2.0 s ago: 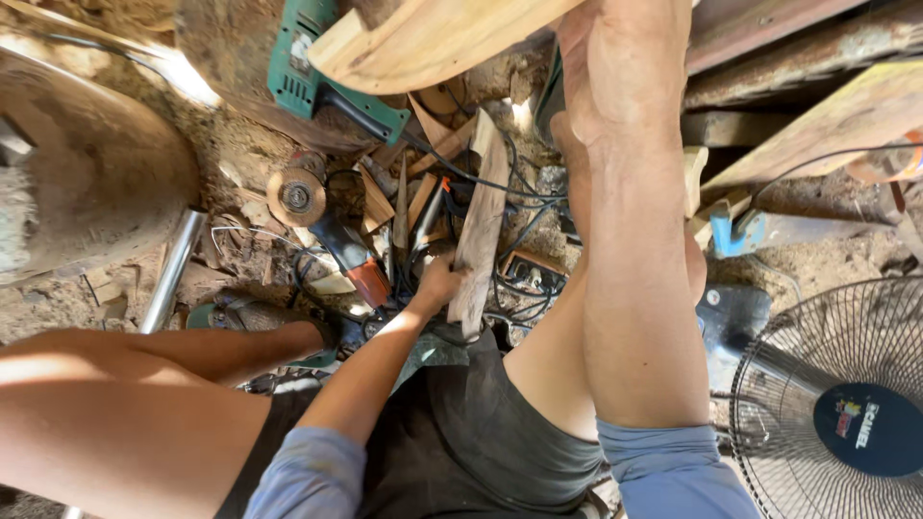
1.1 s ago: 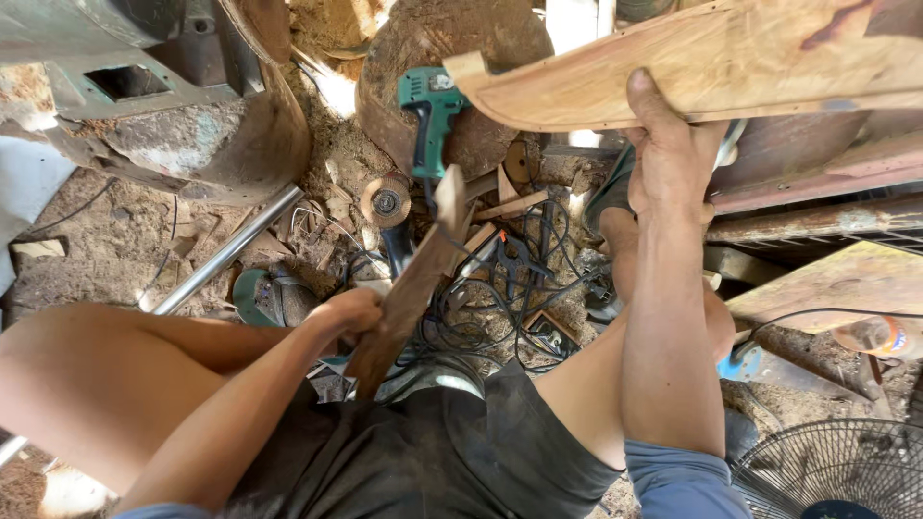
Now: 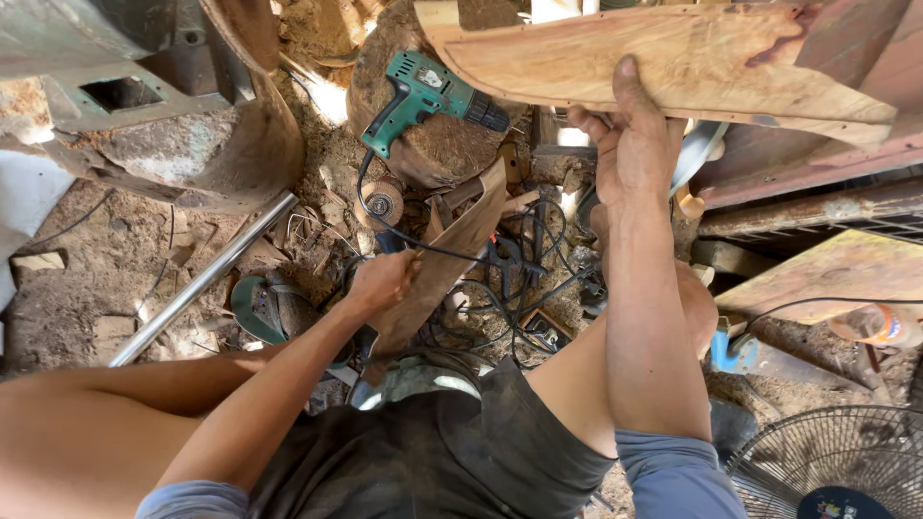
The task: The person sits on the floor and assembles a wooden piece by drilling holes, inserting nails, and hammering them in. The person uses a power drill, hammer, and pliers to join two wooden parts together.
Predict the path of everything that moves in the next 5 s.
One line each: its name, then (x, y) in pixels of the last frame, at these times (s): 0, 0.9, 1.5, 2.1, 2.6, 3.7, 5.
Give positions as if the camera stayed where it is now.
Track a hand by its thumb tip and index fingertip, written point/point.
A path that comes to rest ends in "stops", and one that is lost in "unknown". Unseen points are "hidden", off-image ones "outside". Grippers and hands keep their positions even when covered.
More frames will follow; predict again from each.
light curved wooden sheath panel: (663, 61) (676, 67) (659, 88) (405, 49) (379, 74) (373, 61) (398, 75)
dark curved wooden sheath panel: (437, 271) (358, 311) (385, 173) (395, 226) (395, 192) (395, 180) hidden
left hand: (418, 269)/(416, 267) (355, 320)/(349, 326) (367, 240)/(382, 230) (402, 112)/(430, 101) (382, 73)/(399, 56) (375, 64)/(392, 52) (388, 82)/(417, 70)
right hand: (629, 70)/(626, 62) (639, 67)/(620, 58) (614, 82)/(632, 55) (470, 134)/(438, 75) (396, 161)/(443, 90) (405, 186)/(427, 120) (436, 166)/(428, 144)

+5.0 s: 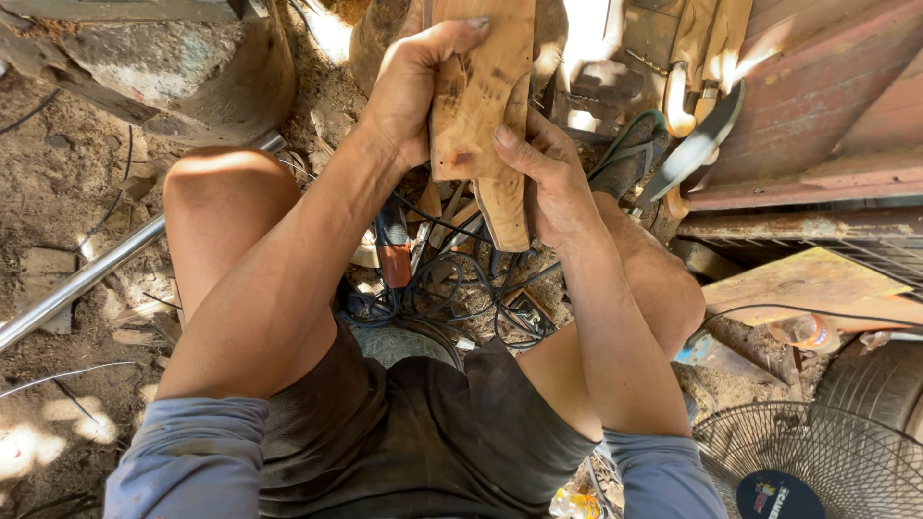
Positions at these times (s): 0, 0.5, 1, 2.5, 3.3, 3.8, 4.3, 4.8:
light curved wooden sheath panel: (483, 29) (487, 18) outside outside (537, 32) (561, 107) (569, 138) (580, 146)
dark curved wooden sheath panel: hidden hidden hidden hidden hidden (606, 139) (604, 172) hidden
left hand: (477, 33)/(499, 28) (472, 24)/(490, 10) (498, 50)/(510, 55) (522, 1)/outside (541, 51)/outside (534, 138)/(530, 10) (519, 178)/(529, 63) (491, 193)/(532, 85)
right hand: (507, 136)/(486, 111) (537, 122)/(486, 117) (474, 163)/(492, 99) (459, 174)/(494, 133) (777, 29)/outside (662, 139)/(659, 75) (661, 151)/(654, 90) (664, 179)/(692, 128)

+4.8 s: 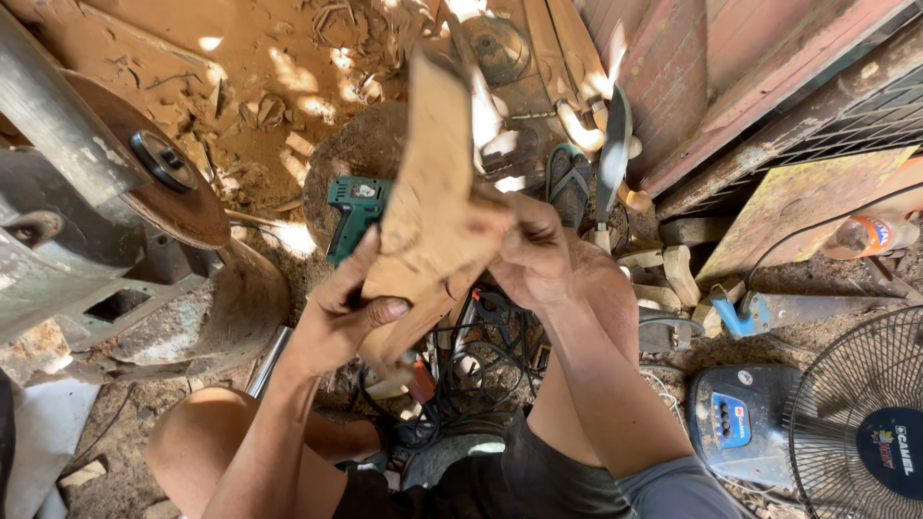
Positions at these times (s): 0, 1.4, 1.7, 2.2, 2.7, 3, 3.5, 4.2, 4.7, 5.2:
light curved wooden sheath panel: (430, 252) (435, 259) (430, 262) (393, 185) (340, 196) (339, 199) (338, 210) (356, 215) stops
dark curved wooden sheath panel: hidden (489, 239) (481, 227) (436, 215) (379, 199) (376, 197) (371, 204) hidden hidden hidden
left hand: (401, 313)/(376, 232) (396, 336)/(382, 261) (394, 329)/(384, 251) (393, 232)/(360, 176) (309, 175)/(293, 150) (303, 177)/(293, 171) (300, 182)/(295, 173) (326, 196)/(319, 188) (330, 194)/(334, 188) (329, 194)/(333, 191)
right hand: (500, 242)/(488, 203) (520, 262)/(496, 222) (511, 252)/(486, 203) (476, 193)/(443, 195) (454, 325)/(464, 264) (454, 344)/(475, 296) (471, 345)/(498, 318) (483, 321)/(509, 304) (486, 317)/(512, 301) (488, 312)/(511, 303)

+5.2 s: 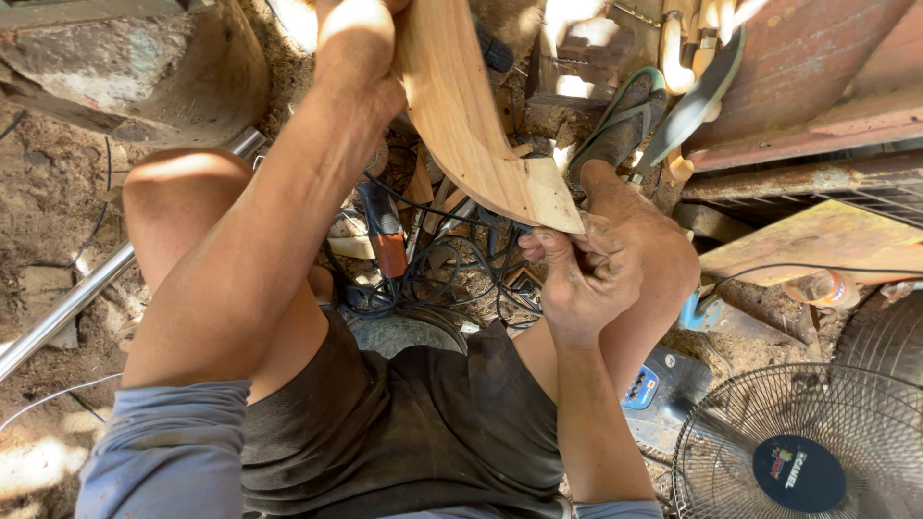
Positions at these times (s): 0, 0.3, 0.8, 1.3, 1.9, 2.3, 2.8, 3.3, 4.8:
light curved wooden sheath panel: (437, 36) (435, 34) (441, 29) (458, 14) outside outside outside (503, 115) (332, 130)
green corded power drill: (483, 43) (483, 43) (483, 43) (483, 43) (483, 43) (483, 43) (483, 43) (483, 43) (445, 41)
left hand: outside outside outside outside outside outside (486, 53)/outside (473, 145)/(474, 118) (308, 121)/(314, 113)
right hand: (552, 228)/(586, 230) (563, 227)/(596, 214) (585, 226)/(591, 200) (596, 224)/(589, 194) (564, 230)/(556, 185) (547, 246)/(538, 204) (523, 207)/(532, 142) (522, 129)/(529, 94) (414, 102)/(426, 52)

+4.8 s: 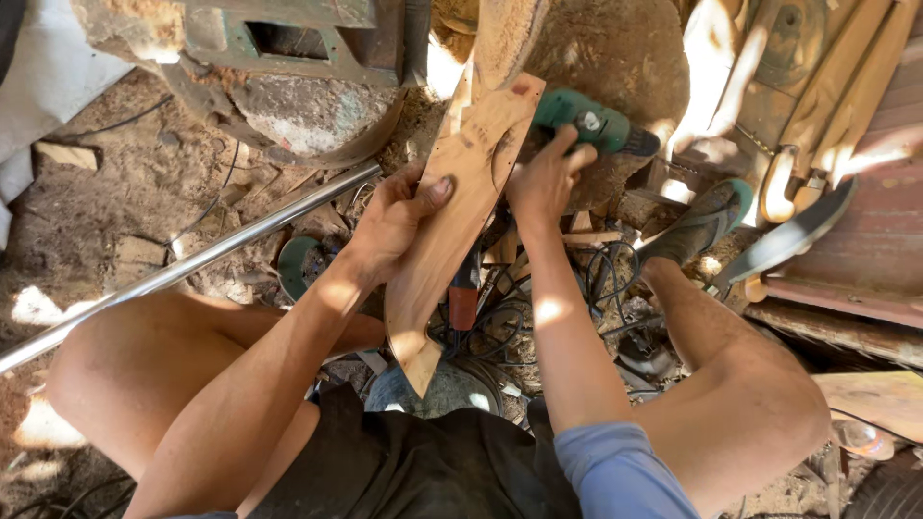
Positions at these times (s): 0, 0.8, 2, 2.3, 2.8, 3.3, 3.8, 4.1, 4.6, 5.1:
light curved wooden sheath panel: (461, 195) (496, 202) (521, 228) stops
green corded power drill: (581, 123) (753, 197) (598, 261) (586, 250) (577, 232) (578, 232) (579, 225) (572, 228) (564, 231) (572, 229)
left hand: (448, 187)/(445, 168) (501, 205)/(488, 186) (526, 225)/(517, 210) (524, 228)/(515, 221) (527, 226)/(518, 219) (526, 227)/(518, 219) (516, 228)/(515, 218) (515, 230)/(516, 221) (510, 230)/(516, 210) (517, 227)/(518, 217)
right hand: (530, 170)/(561, 129) (693, 218)/(703, 188) (600, 289)/(601, 263) (583, 278)/(587, 244) (573, 267)/(582, 231) (574, 268)/(582, 240) (569, 265)/(577, 236) (566, 268)/(575, 243) (556, 270)/(564, 250) (567, 273)/(569, 238)

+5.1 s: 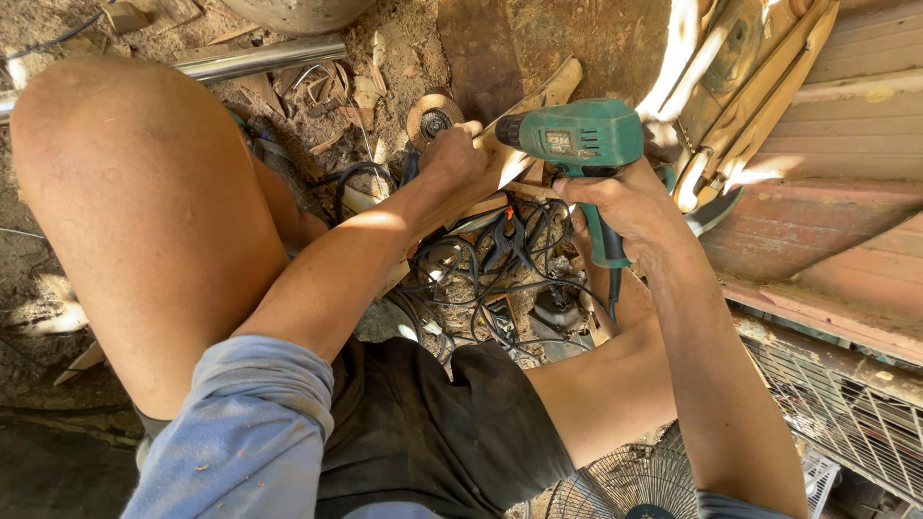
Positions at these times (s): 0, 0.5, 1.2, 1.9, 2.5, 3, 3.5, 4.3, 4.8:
light curved wooden sheath panel: (486, 166) (486, 166) (492, 141) (664, 8) outside (351, 1) outside (722, 90) (690, 104)
dark curved wooden sheath panel: hidden hidden (518, 152) hidden hidden hidden hidden (734, 46) (692, 68)
green corded power drill: (580, 140) (596, 148) (691, 98) hidden hidden hidden (701, 132) stops
thin metal nail: hidden hidden hidden hidden hidden hidden hidden (646, 184) (671, 149)
left hand: (484, 158)/(484, 149) (492, 156)/(484, 144) (478, 129)/(496, 117) (667, 33)/outside outside outside (626, 6)/outside (661, 116)/(663, 62) (644, 132)/(648, 83)
right hand: (556, 189)/(560, 158) (572, 196)/(580, 160) (614, 148)/(662, 108) (526, 141)/(556, 126) (527, 144)/(543, 138) (432, 132)/(437, 134) (642, 122)/(616, 146) (695, 196)/(671, 193) (673, 168)/(659, 163)

